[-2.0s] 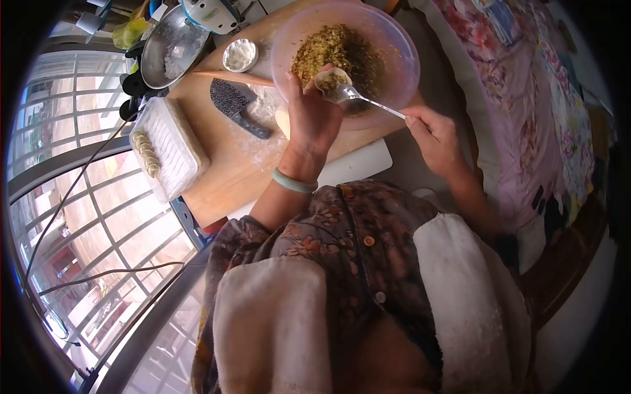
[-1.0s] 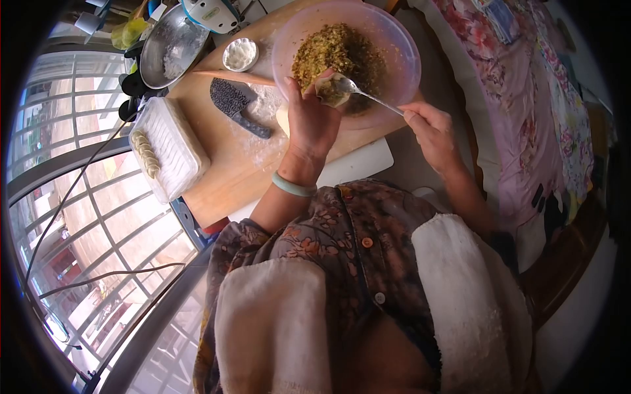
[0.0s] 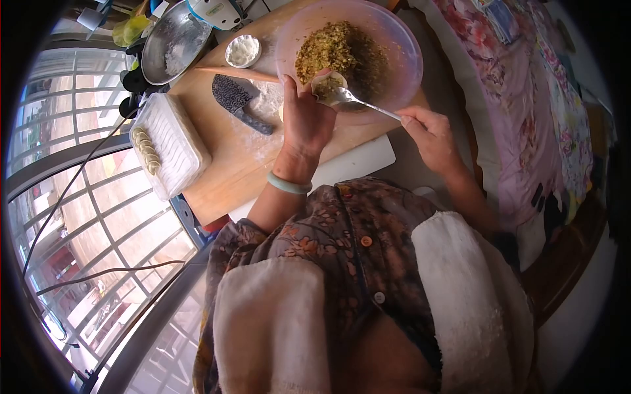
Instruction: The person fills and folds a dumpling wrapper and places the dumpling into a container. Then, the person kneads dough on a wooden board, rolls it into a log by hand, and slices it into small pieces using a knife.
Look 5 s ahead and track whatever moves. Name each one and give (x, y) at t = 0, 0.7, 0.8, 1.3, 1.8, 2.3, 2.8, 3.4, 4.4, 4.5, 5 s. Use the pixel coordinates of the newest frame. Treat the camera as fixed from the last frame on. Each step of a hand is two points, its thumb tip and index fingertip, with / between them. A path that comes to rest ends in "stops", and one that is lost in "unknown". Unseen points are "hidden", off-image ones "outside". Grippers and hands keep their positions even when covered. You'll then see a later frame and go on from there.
dumpling (filled wrapper): (328, 88) (340, 104) (346, 105) (371, 110) (370, 120) (370, 125) (360, 116) (366, 130) (365, 130) (366, 130) (360, 129)
left hand: (285, 76)/(330, 68) (299, 80)/(346, 82) (306, 78)/(353, 84) (372, 111)/(384, 101) (378, 122)/(385, 109) (381, 127)/(388, 115) (359, 125)/(361, 102) (369, 141)/(370, 114) (379, 142)/(377, 117) (380, 143)/(378, 117) (375, 143)/(363, 103)
right hand: (406, 117)/(400, 114) (396, 115)/(400, 100) (398, 121)/(399, 105) (384, 125)/(384, 123) (380, 117)/(383, 109) (382, 121)/(389, 119) (386, 125)/(380, 109) (389, 129)/(384, 123) (383, 128)/(379, 123) (384, 126)/(380, 121) (373, 133)/(371, 126)

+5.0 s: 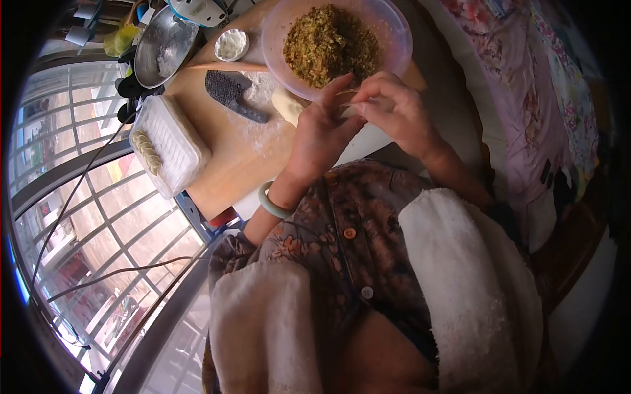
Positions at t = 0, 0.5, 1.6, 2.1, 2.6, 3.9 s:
dumpling (filled wrapper): (349, 104) (343, 111) (342, 115) (341, 122) (333, 148) (346, 168)
left hand: (366, 117)/(350, 79) (358, 123)/(344, 83) (357, 124)/(352, 107) (354, 131)/(354, 115) (333, 154)/(344, 143) (347, 171)/(351, 155)
right hand: (362, 106)/(359, 100) (354, 111)/(353, 106) (348, 112)/(348, 106) (341, 119)/(339, 111) (341, 108)/(336, 122) (347, 149)/(354, 154)

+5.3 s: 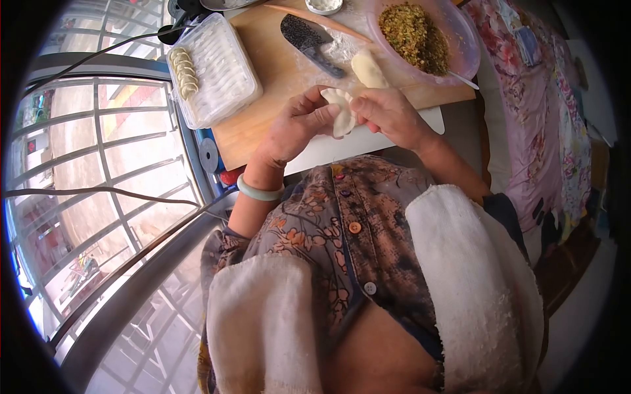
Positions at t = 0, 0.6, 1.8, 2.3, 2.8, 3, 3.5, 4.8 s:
dumpling (filled wrapper): (340, 110) (332, 106) (312, 104) (306, 101) (293, 109) (271, 102) (198, 105) (192, 100)
left hand: (335, 107)/(344, 98) (324, 101)/(335, 96) (303, 103)/(311, 97) (296, 102)/(304, 94) (292, 110)/(286, 95) (274, 112)/(259, 96) (206, 132)/(180, 128) (186, 122)/(216, 87)
right hand: (355, 103)/(360, 122) (346, 110)/(353, 125) (333, 114)/(342, 129) (326, 111)/(327, 121) (293, 114)/(291, 96) (276, 108)/(271, 94) (200, 104)/(197, 98) (262, 106)/(257, 108)

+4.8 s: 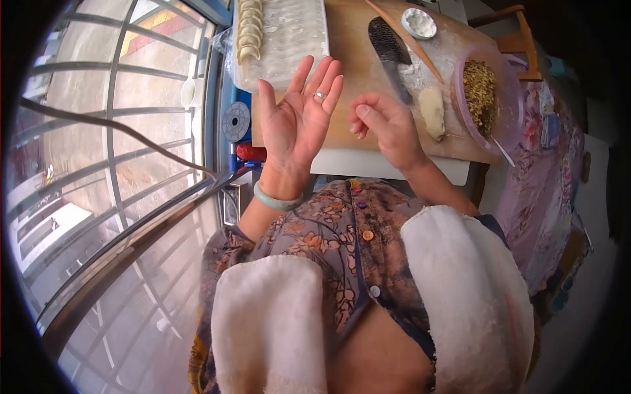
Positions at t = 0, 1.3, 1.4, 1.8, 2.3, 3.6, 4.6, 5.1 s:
metal spoon: (501, 149) (501, 149) (501, 149) (501, 149) (501, 149) (505, 147) (519, 88) (519, 88)
black cleaver knife: (389, 55) (389, 55) (389, 55) (389, 55) (390, 51) (356, 49) (353, 44) (353, 44)
pink plastic bowl of filling: (487, 98) (487, 98) (487, 98) (487, 98) (487, 98) (495, 95) (493, 48) (493, 48)
left hand: (257, 80)/(311, 59) (383, 127)/(387, 125) (378, 122)/(380, 120) (393, 99)/(376, 76) (402, 77)/(374, 46) (373, 91)/(353, 70) (371, 95)/(349, 70) (369, 93)/(346, 70)
right hand: (362, 107)/(351, 106) (436, 146)/(451, 129) (432, 136)/(452, 117) (415, 130)/(436, 115) (414, 127)/(436, 116) (496, 137)/(490, 133) (476, 104)/(467, 102) (424, 60)/(425, 54)

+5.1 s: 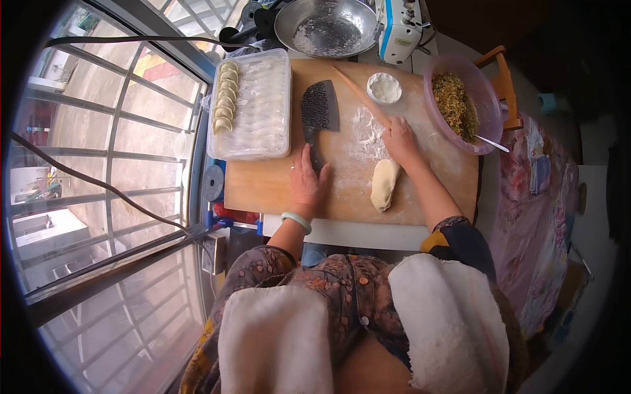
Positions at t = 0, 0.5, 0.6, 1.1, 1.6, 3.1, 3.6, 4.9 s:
black cleaver knife: (317, 114) (317, 114) (318, 114) (327, 109) (309, 52) (325, 43) stops
wooden rolling pin: (364, 98) (369, 113) (369, 111) (363, 102) (356, 54) (351, 46) stops
lump of dough: (385, 184) (385, 184) (385, 184) (385, 184) (385, 184) (395, 186) (403, 185) hidden
left hand: (327, 165)/(305, 143) (328, 167)/(308, 144) (326, 168)/(306, 145) (314, 142)/(316, 151) (304, 91)/(312, 101) (389, 190)/(382, 178) (397, 188)/(393, 174) (395, 194)/(397, 172)
right hand: (386, 128)/(389, 121) (391, 145)/(392, 141) (391, 147)/(392, 144) (379, 146)/(375, 153) (364, 71)/(360, 75) (401, 181)/(404, 171) (423, 158)/(420, 159) (402, 173)/(402, 172)

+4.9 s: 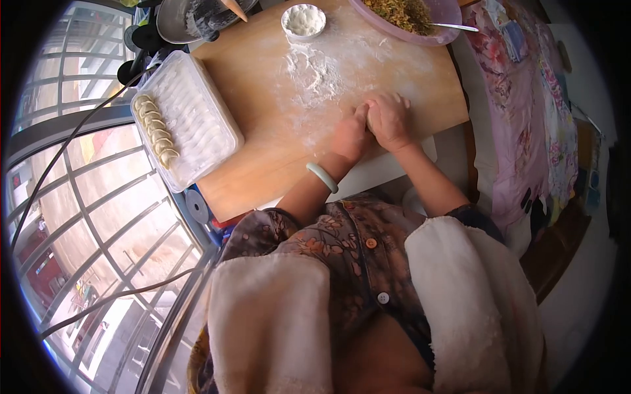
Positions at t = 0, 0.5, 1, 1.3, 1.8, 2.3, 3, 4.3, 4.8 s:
lump of dough: hidden (370, 99) (374, 126) (371, 111) (382, 99) (389, 104) (398, 110) (405, 120) hidden
left hand: (372, 124)/(363, 101) (364, 104)/(348, 91) (368, 137)/(370, 122) (362, 105)/(358, 95) (371, 91)/(358, 82) (379, 117)/(369, 112) (383, 103)/(370, 86) (388, 125)/(386, 107) (379, 120)/(381, 108)
right hand: (368, 100)/(368, 99) (356, 59)/(364, 64) (372, 110)/(373, 107) (370, 80)/(373, 81) (366, 58)/(370, 63) (379, 101)/(381, 99) (381, 60)/(379, 66) (390, 86)/(391, 86) (390, 101)/(390, 97)

